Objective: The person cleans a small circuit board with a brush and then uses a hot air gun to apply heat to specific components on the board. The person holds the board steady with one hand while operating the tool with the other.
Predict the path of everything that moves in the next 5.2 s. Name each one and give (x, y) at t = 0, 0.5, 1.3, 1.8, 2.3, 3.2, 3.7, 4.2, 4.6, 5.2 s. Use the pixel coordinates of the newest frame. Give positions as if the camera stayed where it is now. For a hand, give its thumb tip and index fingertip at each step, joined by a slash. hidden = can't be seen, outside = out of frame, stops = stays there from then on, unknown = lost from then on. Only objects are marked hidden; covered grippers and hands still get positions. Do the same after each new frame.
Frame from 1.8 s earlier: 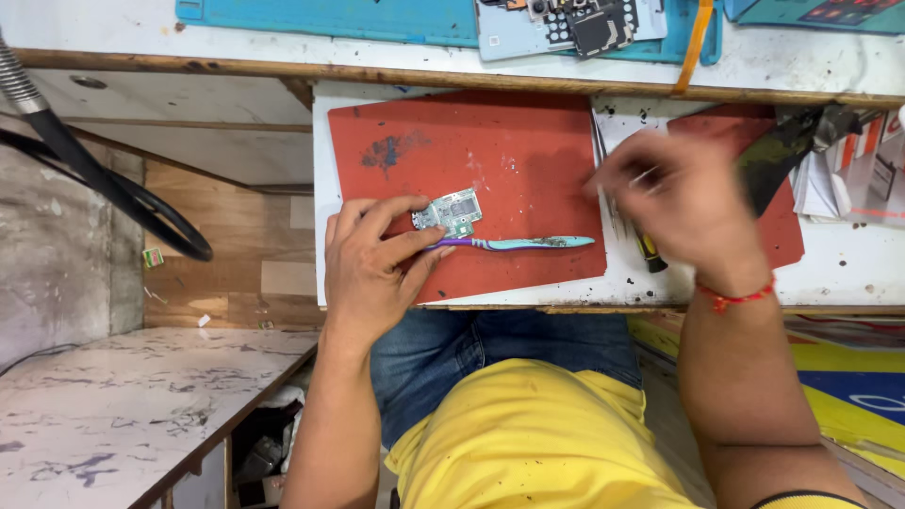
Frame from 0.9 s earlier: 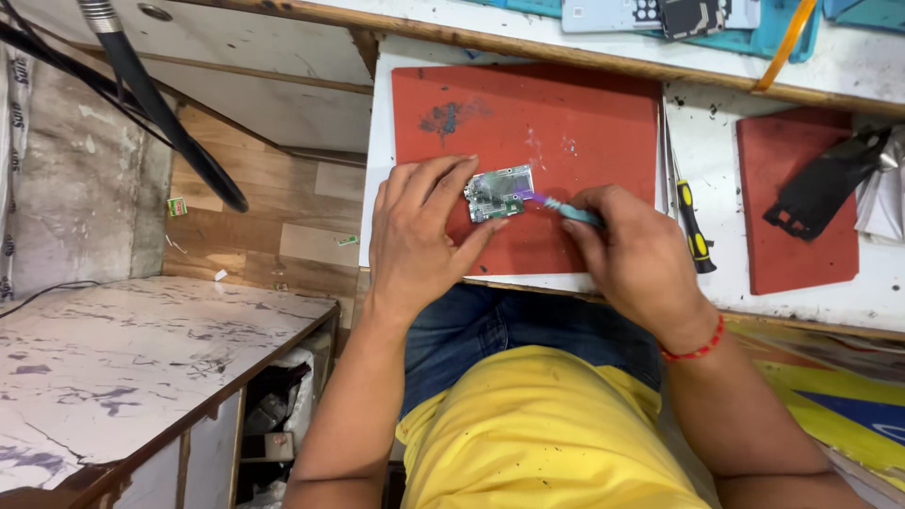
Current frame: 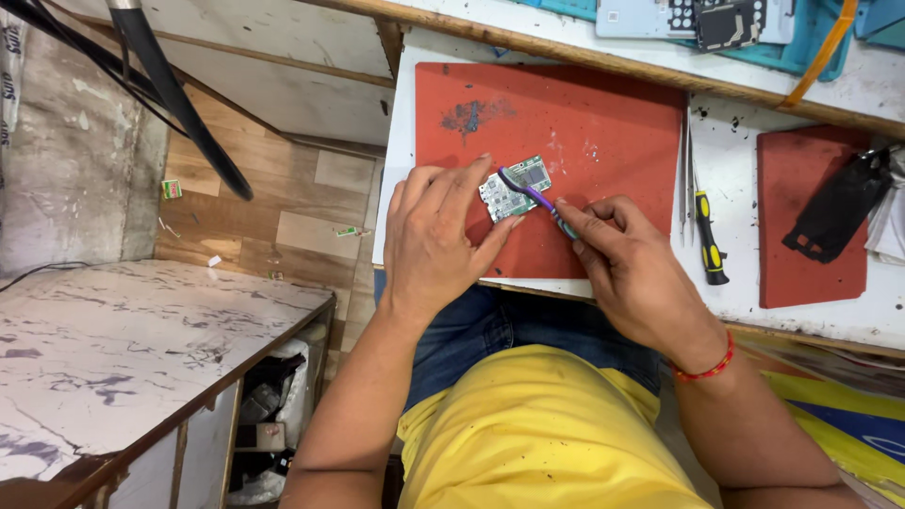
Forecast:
small green circuit board: (515, 188) (516, 189) (521, 192) (519, 191) (518, 197) (523, 192) (523, 192) (521, 190) (522, 183) (521, 170)
purple and teal toothbrush: (560, 221) (560, 210) (545, 209) (555, 184) (556, 182) (561, 175) (560, 182) (553, 192) (576, 169) (527, 205)
left hand: (514, 219)/(486, 156) (515, 222)/(485, 163) (511, 226)/(491, 169) (513, 229)/(485, 177) (508, 226)/(484, 175) (516, 227)/(481, 195) (516, 223)/(481, 186) (516, 222)/(480, 185) (513, 225)/(482, 186) (511, 213)/(477, 176)
right hand: (578, 247)/(555, 204) (587, 243)/(555, 190) (590, 252)/(552, 199) (604, 260)/(563, 198) (590, 237)/(552, 184) (604, 250)/(560, 192) (598, 247)/(561, 193) (595, 244)/(556, 188) (613, 239)/(579, 178) (587, 245)/(545, 199)

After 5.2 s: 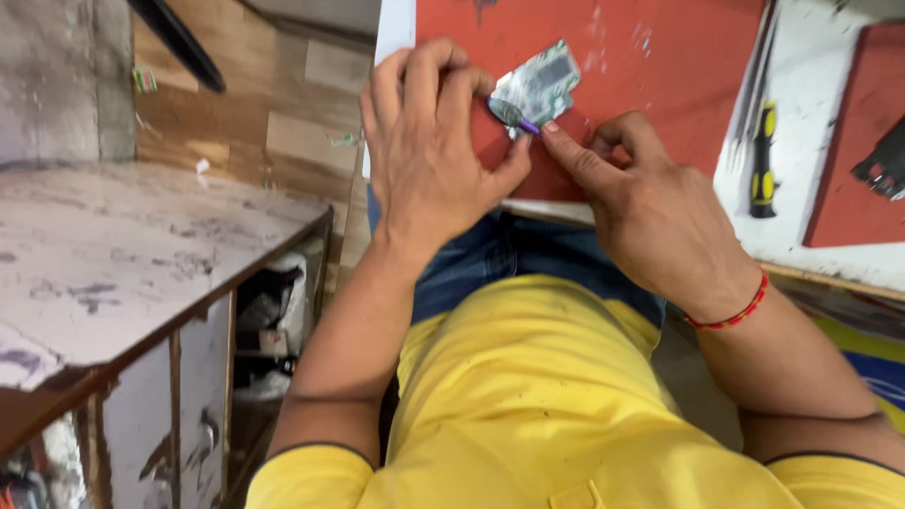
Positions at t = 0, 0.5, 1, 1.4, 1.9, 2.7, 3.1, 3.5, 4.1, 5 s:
small green circuit board: (536, 88) (533, 90) (530, 100) (535, 102) (534, 121) (537, 113) (539, 111) (543, 107) (522, 125) (522, 125)
purple and teal toothbrush: (539, 131) (567, 103) (580, 81) (557, 141) (571, 128) (576, 124) (564, 126) (566, 150) (569, 110) (552, 151)
left hand: (520, 140)/(484, 92) (518, 143)/(479, 98) (519, 147)/(480, 100) (517, 154)/(479, 104) (525, 160)/(488, 108) (525, 161)/(489, 116) (525, 159)/(486, 118) (524, 156)/(492, 115) outside (578, 276)/(519, 176)
right hand: (602, 181)/(561, 125) (609, 173)/(565, 118) (618, 173)/(577, 105) (595, 180)/(552, 118) (606, 194)/(568, 125) (620, 182)/(585, 119) (612, 184)/(570, 129) (612, 188)/(572, 133) (604, 178)/(569, 124) (603, 199)/(562, 140)

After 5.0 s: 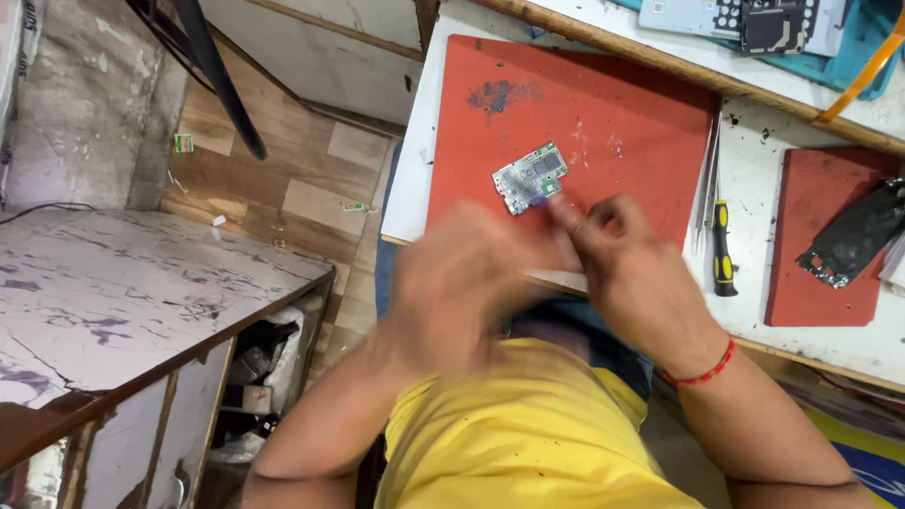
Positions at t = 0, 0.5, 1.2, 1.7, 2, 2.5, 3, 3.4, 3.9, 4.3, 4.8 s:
small green circuit board: (529, 178) (535, 176) (541, 160) (544, 167) (543, 176) (541, 172) (542, 171) (543, 179) (536, 181) (540, 177) (533, 176)
purple and teal toothbrush: (549, 205) (567, 197) (565, 183) (548, 206) (591, 178) (575, 155) (588, 152) (578, 174) (565, 173) (564, 195) (563, 167)
left hand: (577, 307)/(529, 216) (525, 219)/(500, 174) (525, 207)/(507, 161) (523, 209)/(501, 148) (528, 208)/(506, 157) (525, 209)/(504, 166) (522, 209)/(501, 170) (522, 211)/(501, 172) (518, 213)/(490, 172) (518, 209)/(495, 165) (518, 206)/(497, 160)
right hand: (591, 251)/(558, 196) (603, 250)/(569, 195) (603, 238)/(569, 188) (592, 245)/(552, 190) (624, 237)/(589, 178) (640, 204)/(586, 169) (637, 211)/(590, 168) (621, 224)/(574, 181) (623, 225)/(567, 182) (604, 226)/(556, 184) (604, 216)/(560, 178)

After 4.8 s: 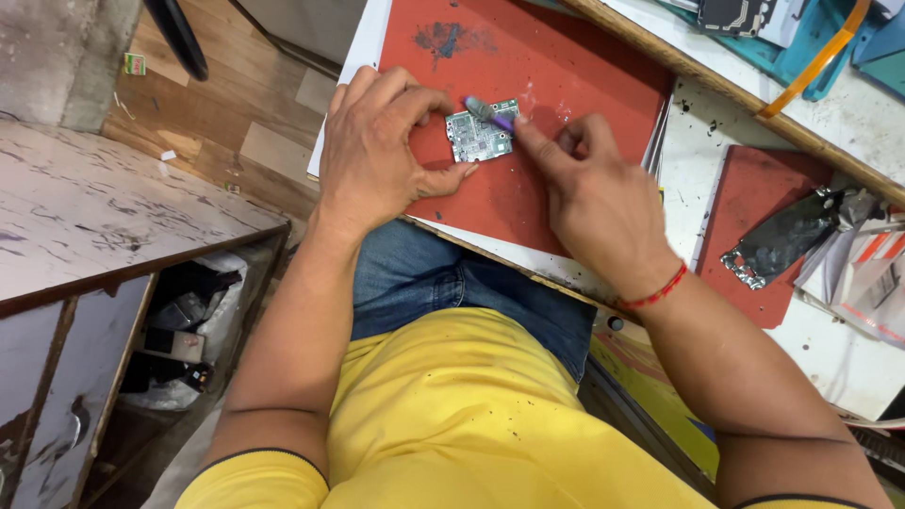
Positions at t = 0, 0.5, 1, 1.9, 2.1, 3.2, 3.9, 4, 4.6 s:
small green circuit board: (481, 133) (488, 132) (489, 138) (499, 124) (506, 114) (503, 106) (513, 113) (507, 129) (500, 151)
purple and teal toothbrush: (512, 127) (512, 134) (513, 169) (511, 152) (519, 145) (553, 111) (543, 125) (558, 129) (499, 174)
left hand: (464, 165)/(444, 111) (468, 166)/(440, 124) (469, 173)/(452, 113) (475, 168)/(450, 114) (485, 159)/(455, 107) (480, 155)/(454, 105) (493, 159)/(469, 87) (486, 175)/(464, 106) (481, 185)/(458, 139)
right hand: (549, 183)/(508, 138) (555, 186)/(514, 137) (536, 220)/(515, 164) (549, 204)/(517, 147) (561, 195)/(527, 136) (573, 187)/(553, 122) (573, 194)/(550, 132) (584, 204)/(559, 131) (558, 212)/(521, 143)

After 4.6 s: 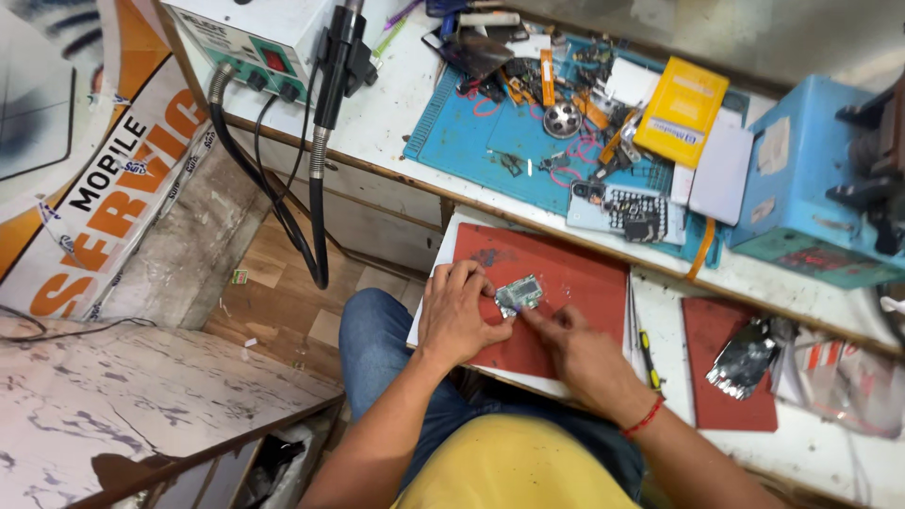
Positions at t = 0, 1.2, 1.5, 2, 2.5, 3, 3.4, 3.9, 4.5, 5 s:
small green circuit board: (519, 296) (522, 281) (522, 278) (525, 275) (525, 276) (527, 274) (526, 284) (529, 280) (521, 279) (518, 292)
purple and teal toothbrush: (520, 310) (545, 296) (546, 279) (535, 292) (522, 309) (523, 305) (539, 285) (532, 296) (542, 270) (640, 314)
black hot air gun handpiece: (337, 71) (337, 71) (337, 71) (337, 71) (337, 71) (337, 71) (337, 71) (337, 71) (337, 71) (327, 141)
left hand: (509, 319)/(490, 291) (506, 306)/(499, 277) (506, 302)/(498, 277) (507, 303)/(498, 275) (508, 305)/(497, 274) (511, 300)/(499, 273) (510, 312)/(500, 283) (511, 308)/(501, 278) (509, 305)/(498, 277) (347, 128)/(307, 111)
right hand: (565, 331)/(532, 289) (568, 329)/(547, 284) (569, 317)/(549, 280) (567, 326)/(543, 289) (559, 331)/(534, 292) (570, 330)/(541, 287) (569, 329)/(541, 288) (566, 334)/(538, 290) (569, 318)/(541, 281) (647, 332)/(660, 303)

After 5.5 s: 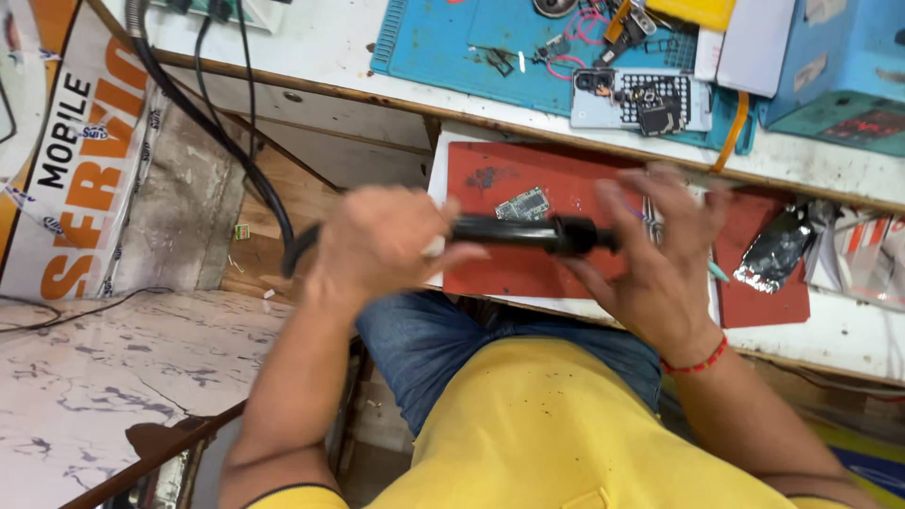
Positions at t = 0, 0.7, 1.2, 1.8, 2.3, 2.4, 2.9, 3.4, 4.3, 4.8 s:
black hot air gun handpiece: (495, 232) (430, 254) (433, 222) (438, 225) (438, 225) (434, 219) (452, 225) (448, 228) stops
left hand: (476, 242)/(444, 209) (463, 245)/(479, 237) (468, 199)/(477, 194) (477, 198)/(478, 192) (478, 209)/(477, 197) (478, 201)/(476, 190) (485, 206)/(484, 197) (490, 212)/(487, 199) stops
right hand: (583, 261)/(616, 206) (641, 197)/(567, 185) (568, 212)/(545, 174) (566, 213)/(546, 173) (558, 210)/(551, 178) stops

